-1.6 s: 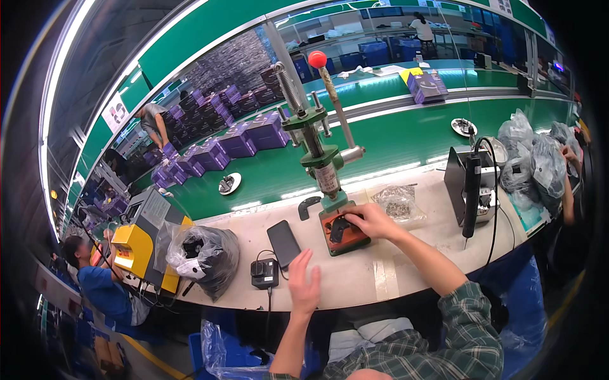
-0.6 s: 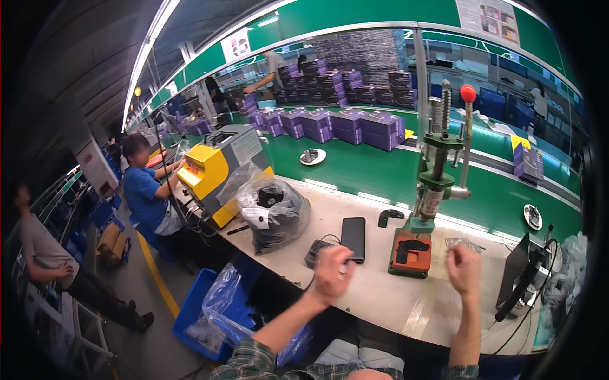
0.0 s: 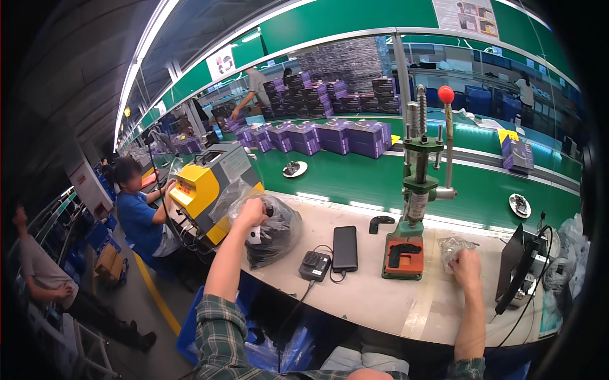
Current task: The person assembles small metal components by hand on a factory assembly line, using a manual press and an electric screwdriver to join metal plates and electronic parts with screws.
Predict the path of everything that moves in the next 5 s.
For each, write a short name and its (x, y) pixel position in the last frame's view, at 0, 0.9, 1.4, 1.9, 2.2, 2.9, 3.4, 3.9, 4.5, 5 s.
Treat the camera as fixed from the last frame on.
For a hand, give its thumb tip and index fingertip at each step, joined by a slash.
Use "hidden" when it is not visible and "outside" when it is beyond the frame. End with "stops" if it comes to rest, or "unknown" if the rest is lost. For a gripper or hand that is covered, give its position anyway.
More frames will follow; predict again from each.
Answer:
left hand: (266, 218)/(264, 214) (287, 210)/(280, 216) (390, 253)/(392, 246) (400, 250)/(403, 244) (399, 252)/(403, 248) (395, 255)/(403, 244) (400, 252)/(400, 244) (398, 259)/(402, 250) (400, 254)/(401, 244) (406, 254)/(404, 245)
right hand: (454, 263)/(459, 262) (459, 258)/(463, 258) (454, 251)/(455, 249) (452, 254)/(452, 248) (454, 253)/(453, 247) (442, 253)/(440, 247) (414, 248)/(412, 243) (411, 250)/(411, 245) (415, 259)/(410, 247) (428, 256)/(421, 245)

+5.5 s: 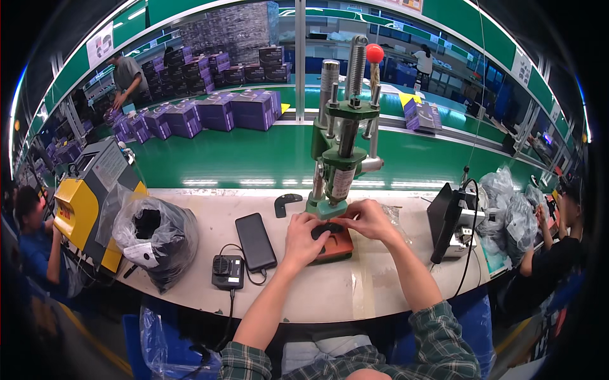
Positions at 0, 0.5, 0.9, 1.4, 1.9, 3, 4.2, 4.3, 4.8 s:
right hand: (343, 220)/(343, 215) (331, 224)/(328, 215) (336, 222)/(332, 218) (335, 224)/(334, 219) (330, 224)/(329, 220) (336, 227)/(330, 220) (371, 36)/(363, 43) (373, 35)/(364, 42) (367, 35)/(361, 43)

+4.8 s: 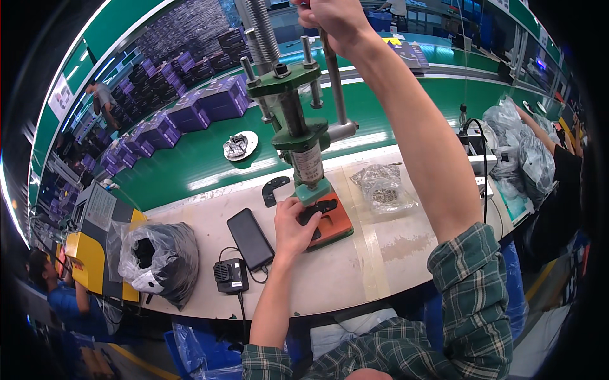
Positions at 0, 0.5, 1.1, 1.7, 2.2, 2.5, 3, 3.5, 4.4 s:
black L-shaped plate: (315, 209) (316, 209) (315, 210) (311, 212) (317, 208) (315, 210) (298, 204) (394, 244) (395, 246)
press lever with red knob: (329, 55) (328, 53) (329, 54) (385, 161) (363, 187) (377, 190) (287, 67) (322, 56) (322, 56)
black electric screwdriver: (466, 152) (466, 152) (466, 152) (466, 152) (466, 152) (466, 152) (466, 152) (461, 158) (525, 154)
left hand: (319, 215)/(312, 204) (320, 215)/(312, 204) (319, 215)/(311, 204) (316, 217)/(310, 207) (323, 214)/(314, 203) (320, 219)/(300, 204) (297, 216)/(280, 214) (390, 254)/(379, 241) (392, 257)/(385, 243)
right hand: outside outside outside (424, 191)/(429, 209) (364, 243)/(371, 241) (386, 256)/(389, 250) (276, 27)/outside (438, 175)/(463, 157) (515, 132)/(519, 132)

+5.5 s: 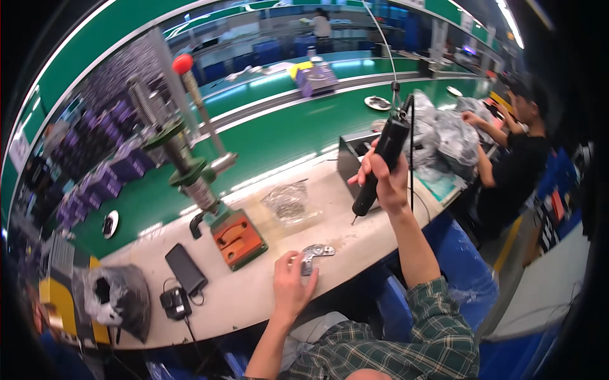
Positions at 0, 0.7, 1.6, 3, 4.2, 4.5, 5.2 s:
black L-shaped plate: (314, 254) (309, 243) (310, 244) (313, 246) (306, 248) (306, 248) (421, 281)
black electric screwdriver: (381, 166) (309, 186) (301, 195) (311, 205) (390, 169) (370, 174) (374, 178)
left hand: (316, 269)/(304, 253) (312, 266)/(306, 252) (313, 268)/(307, 253) (311, 268)/(308, 252) (279, 288)/(271, 276) (183, 378)/(178, 377) (234, 372)/(232, 373)
right hand: (371, 155)/(373, 142) (293, 186)/(299, 175) (282, 203)/(289, 188) (299, 221)/(299, 208) (378, 173)/(392, 164) (371, 189)/(381, 167) (417, 271)/(418, 266)

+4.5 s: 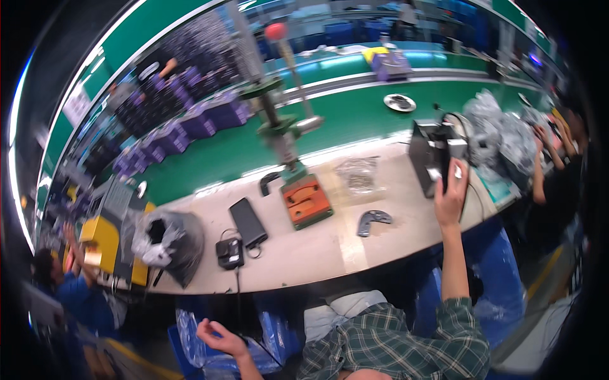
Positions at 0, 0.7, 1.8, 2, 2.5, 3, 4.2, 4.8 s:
black L-shaped plate: (372, 219) (463, 282) hidden hidden hidden hidden hidden hidden
black L-shaped plate: hidden (244, 339) (195, 325) (237, 278) (278, 205) (295, 204) (309, 194) (314, 190)
left hand: (212, 323)/(207, 320) (258, 331)/(256, 332) (192, 321)/(191, 317) (250, 274)/(243, 271) (273, 205)/(284, 214) (290, 200)/(284, 194) (329, 219)/(307, 192) (333, 219)/(308, 190)
right hand: (441, 176)/(454, 157) (463, 272)/(465, 267) (323, 253)/(318, 248) (346, 205)/(344, 201) (358, 179)/(361, 181) (356, 181)/(361, 183) (357, 186)/(360, 183) (369, 182)/(369, 183)

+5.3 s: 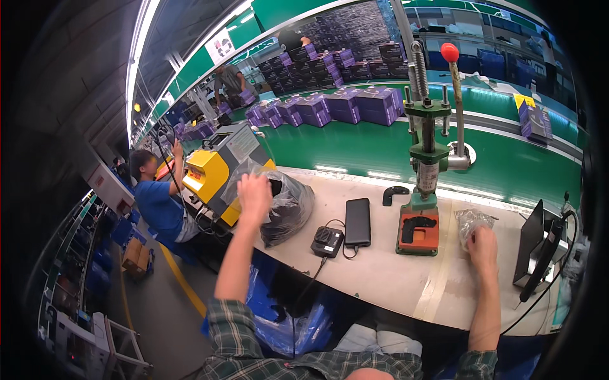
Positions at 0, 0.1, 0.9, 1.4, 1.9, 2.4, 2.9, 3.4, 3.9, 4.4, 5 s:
left hand: (268, 182)/(266, 182) (258, 184)/(256, 182) (377, 218)/(379, 215) (416, 215)/(414, 213) (417, 218)/(414, 214) (418, 227)/(415, 216) stops
right hand: (472, 236)/(475, 236) (473, 237)/(475, 237) (473, 237)/(475, 235) (473, 235)/(472, 231) (474, 235)/(472, 231) (472, 226)/(468, 221) (436, 222)/(435, 218) (428, 223)/(427, 217) (426, 222)/(426, 217) (441, 227)/(435, 218) (444, 32)/(440, 51)

